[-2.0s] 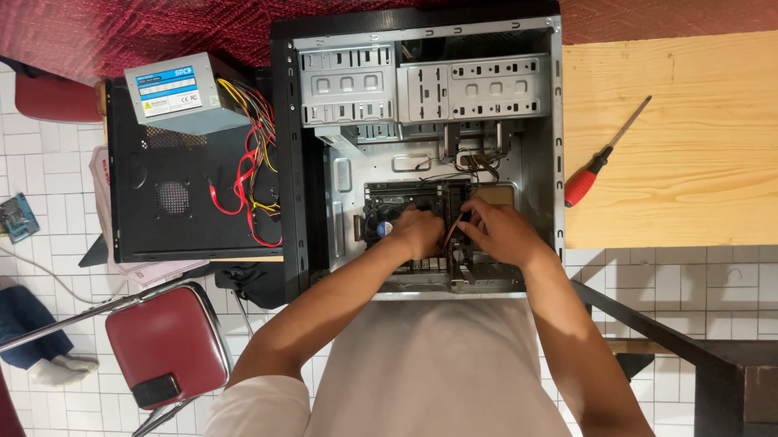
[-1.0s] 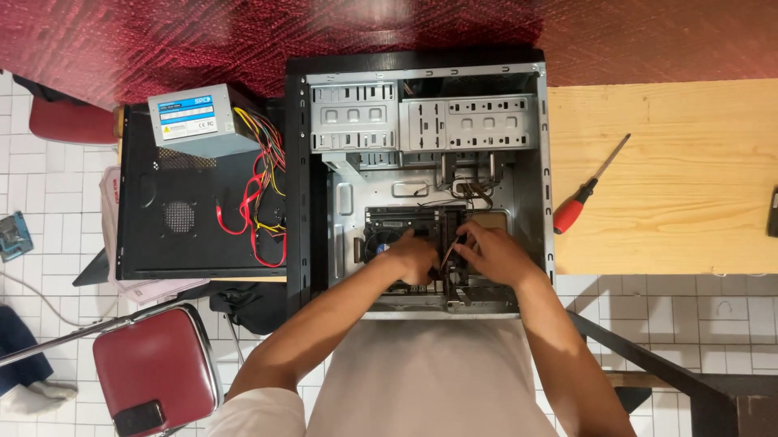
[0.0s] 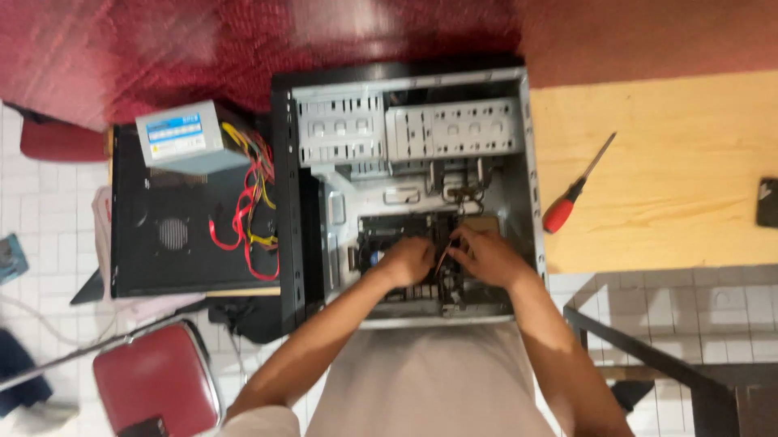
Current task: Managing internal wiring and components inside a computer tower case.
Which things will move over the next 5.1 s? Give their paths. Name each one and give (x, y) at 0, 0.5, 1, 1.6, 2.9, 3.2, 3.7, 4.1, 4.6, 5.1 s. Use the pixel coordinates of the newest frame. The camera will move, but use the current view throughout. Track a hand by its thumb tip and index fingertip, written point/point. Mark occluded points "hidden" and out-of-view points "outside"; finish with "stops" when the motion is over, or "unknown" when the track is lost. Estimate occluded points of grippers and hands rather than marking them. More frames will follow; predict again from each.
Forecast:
left hand: (436, 255)/(430, 265) (433, 237)/(431, 266) (428, 235)/(433, 279) (426, 233)/(431, 276) (426, 288)/(433, 285) (426, 282)/(432, 282) (434, 277)/(428, 280) (431, 279)/(429, 279) (429, 284)/(430, 279) (427, 285)/(432, 283)

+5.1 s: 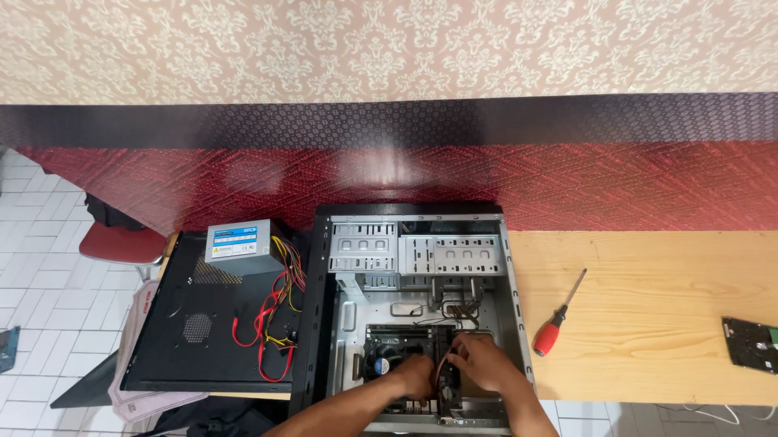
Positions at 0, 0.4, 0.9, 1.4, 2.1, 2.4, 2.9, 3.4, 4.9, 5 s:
bundle of thin case wires: (444, 361) (443, 360) (442, 362) (450, 345) (452, 341) (456, 337) (449, 348) (451, 348) (444, 349) (443, 348)
left hand: (427, 395)/(431, 394) (426, 396)/(431, 393) (432, 393)/(430, 392) (429, 394)/(426, 392) (434, 392)/(425, 391) (442, 384)/(436, 381) (430, 389)/(427, 389) (428, 391)/(425, 392) (436, 380)/(431, 380) (434, 380)/(429, 377)
right hand: (447, 356)/(454, 352) (448, 357)/(453, 351) (447, 357)/(453, 350) (458, 334)/(459, 330) (500, 321)/(498, 321) (518, 302)/(508, 298) (513, 314)/(505, 312) (493, 315)/(490, 315) (448, 331)/(451, 329) (450, 333)/(451, 329)

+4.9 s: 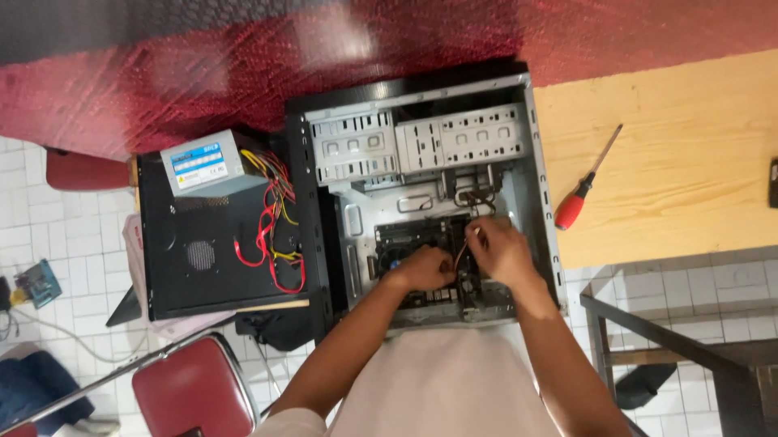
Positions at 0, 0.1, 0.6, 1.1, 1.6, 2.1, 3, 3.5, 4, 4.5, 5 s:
bundle of thin case wires: (464, 246) (463, 245) (465, 245) (463, 239) (462, 231) (455, 224) (455, 219) (452, 221) (455, 220) (454, 219) (448, 217)
left hand: (458, 276)/(452, 274) (456, 276)/(450, 272) (455, 276)/(449, 275) (452, 271)/(446, 265) (438, 235)/(434, 233) (444, 229)/(435, 209) (446, 218)/(440, 211) (451, 225)/(443, 214) (457, 230)/(447, 212) (445, 222)/(450, 221) (433, 213)/(435, 217)
right hand: (468, 231)/(471, 227) (470, 233)/(471, 227) (466, 237)/(474, 232) (466, 224)/(478, 205) (466, 227)/(468, 215) (464, 217)/(459, 211) (459, 219)/(453, 219) stops

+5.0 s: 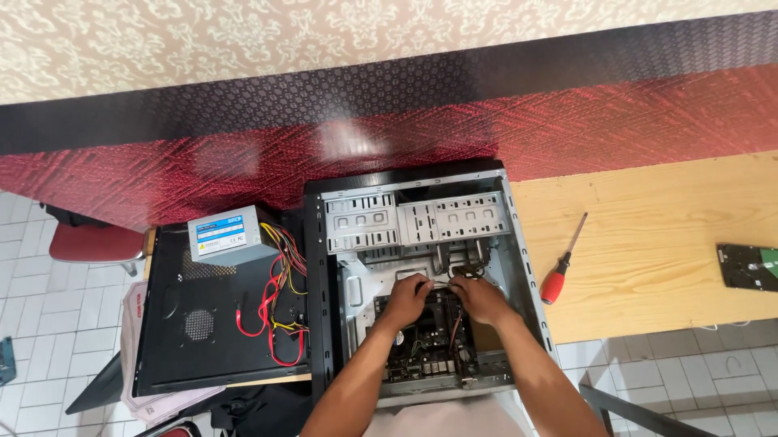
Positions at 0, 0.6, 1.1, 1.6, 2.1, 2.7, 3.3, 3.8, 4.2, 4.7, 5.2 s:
bundle of thin case wires: (444, 285) (446, 285) (446, 287) (448, 285) (448, 278) (458, 280) (460, 284) (462, 283) (460, 284) (460, 282) (454, 287)
left hand: (431, 281)/(432, 285) (428, 281)/(428, 281) (431, 285)/(430, 282) (433, 283)/(435, 282) (422, 277)/(423, 276) (402, 272)/(403, 272) (414, 279)/(415, 281) (416, 277)/(417, 275) (418, 277)/(419, 276) (419, 278)/(413, 270) (455, 309)/(449, 312)
right hand: (456, 290)/(448, 287) (455, 288)/(450, 288) (456, 287)/(450, 288) (458, 289)/(450, 284) (457, 288)/(455, 287) (468, 290)/(470, 293) (480, 300)/(479, 291) (469, 300)/(466, 295) (467, 301)/(463, 294) (467, 295)/(467, 284) (460, 290)/(458, 282)

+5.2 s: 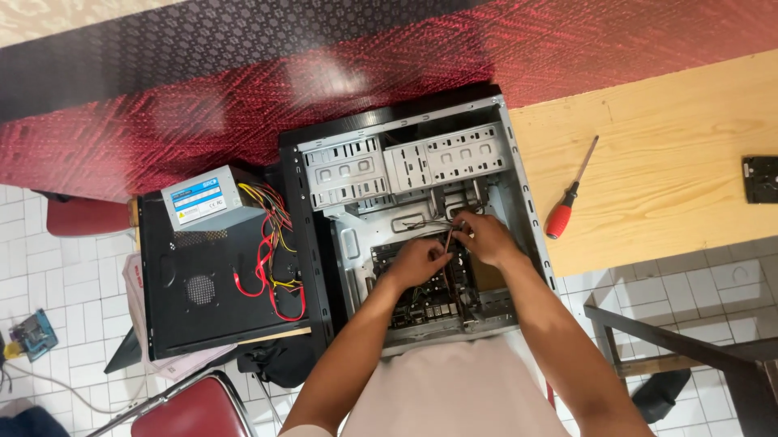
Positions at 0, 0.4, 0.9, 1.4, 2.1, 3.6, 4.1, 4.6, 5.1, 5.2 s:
left hand: (451, 256)/(446, 259) (446, 256)/(443, 258) (436, 255)/(433, 251) (443, 256)/(441, 252) (439, 267)/(436, 271) (442, 285)/(438, 251) (443, 282)/(440, 247) (439, 278)/(437, 249) (441, 271)/(438, 250) (441, 270)/(437, 253)
right hand: (456, 236)/(454, 227) (454, 238)/(451, 230) (455, 235)/(448, 228) (459, 231)/(447, 221) (459, 241)/(441, 231) (467, 248)/(440, 233) (466, 246)/(440, 232) stops

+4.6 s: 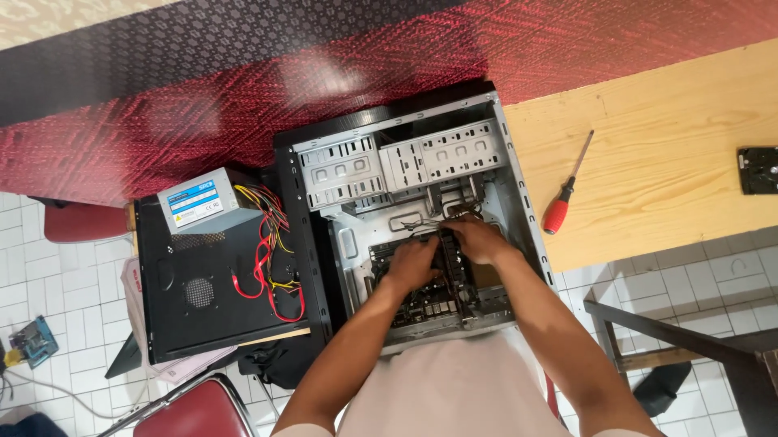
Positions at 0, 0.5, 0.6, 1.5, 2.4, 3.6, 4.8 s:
left hand: (438, 275)/(435, 246) (440, 268)/(436, 247) (440, 267)/(436, 250) (432, 236)/(423, 221) (421, 234)/(417, 227) (415, 220)/(415, 220) (431, 231)/(420, 228)
right hand: (460, 239)/(437, 228) (459, 240)/(438, 229) (459, 240)/(440, 229) (460, 229)/(455, 215) (461, 228)/(451, 224) stops

